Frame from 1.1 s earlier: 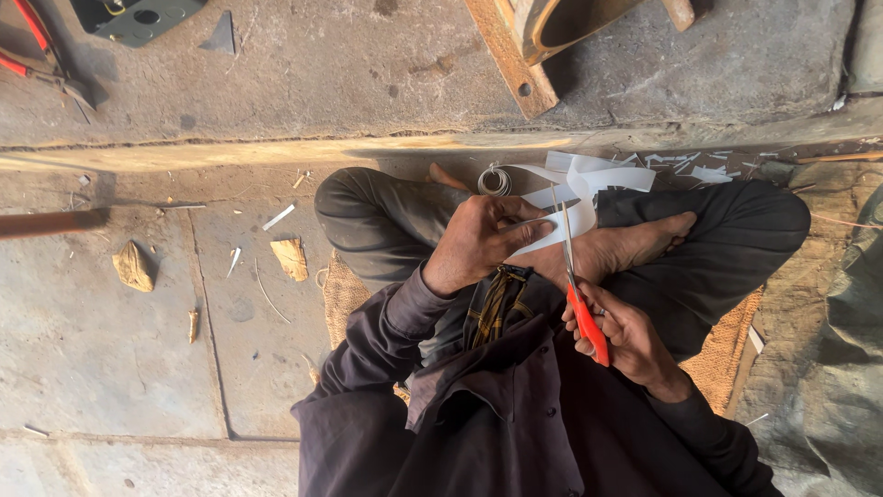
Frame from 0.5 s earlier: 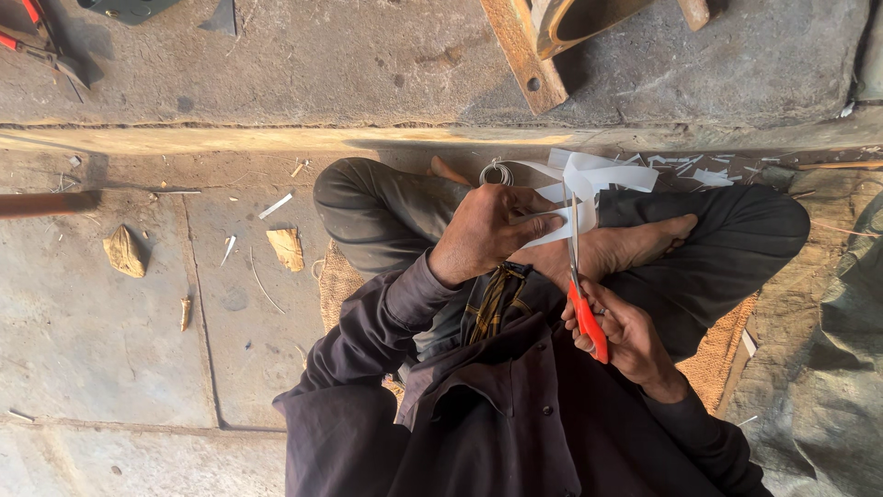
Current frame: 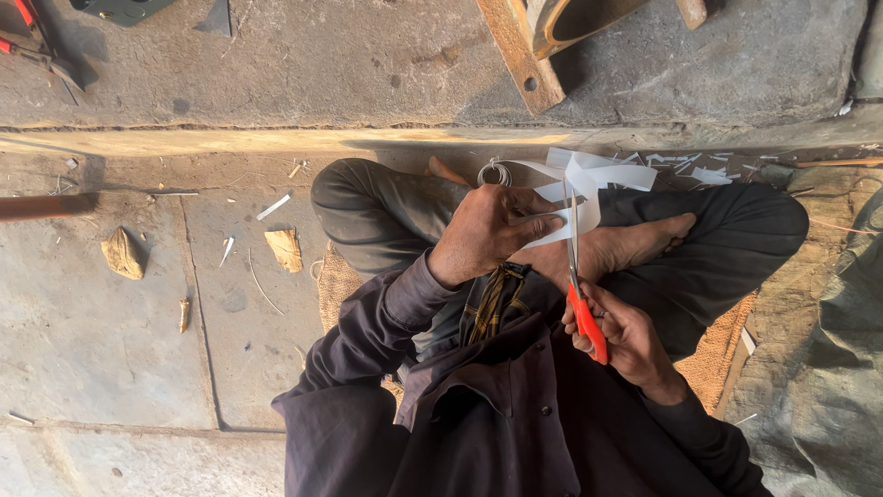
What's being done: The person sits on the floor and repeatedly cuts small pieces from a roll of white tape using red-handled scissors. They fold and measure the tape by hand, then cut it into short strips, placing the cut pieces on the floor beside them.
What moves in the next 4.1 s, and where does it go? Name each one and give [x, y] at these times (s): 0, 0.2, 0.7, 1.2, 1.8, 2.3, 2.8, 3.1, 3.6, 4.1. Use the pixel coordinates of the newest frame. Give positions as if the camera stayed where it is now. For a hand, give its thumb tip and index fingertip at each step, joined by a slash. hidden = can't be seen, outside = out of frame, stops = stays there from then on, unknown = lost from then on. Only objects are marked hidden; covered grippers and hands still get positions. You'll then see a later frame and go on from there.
red-handled scissors: [577, 294] [578, 293] [577, 292] [579, 290] [579, 288] [668, 280] [652, 291] [699, 319] stops
short white tape strip: [555, 233] [556, 234] [556, 236] [558, 240] [558, 243] [560, 240] [566, 245] [579, 254] [571, 263] [569, 264]
left hand: [561, 227]/[555, 216] [561, 227]/[558, 215] [561, 231]/[554, 221] [562, 233]/[557, 221] [561, 241]/[566, 225] [563, 234]/[571, 225] [571, 238]/[580, 229] [583, 244]/[591, 237] [580, 251]/[590, 244] [576, 252]/[584, 244]
right hand: [607, 326]/[576, 281] [601, 328]/[579, 282] [586, 328]/[579, 281] [593, 324]/[580, 282] [585, 325]/[576, 282] [656, 324]/[678, 290] [656, 343]/[651, 313] [612, 281]/[623, 236] [593, 253]/[592, 231] [587, 252]/[587, 232]

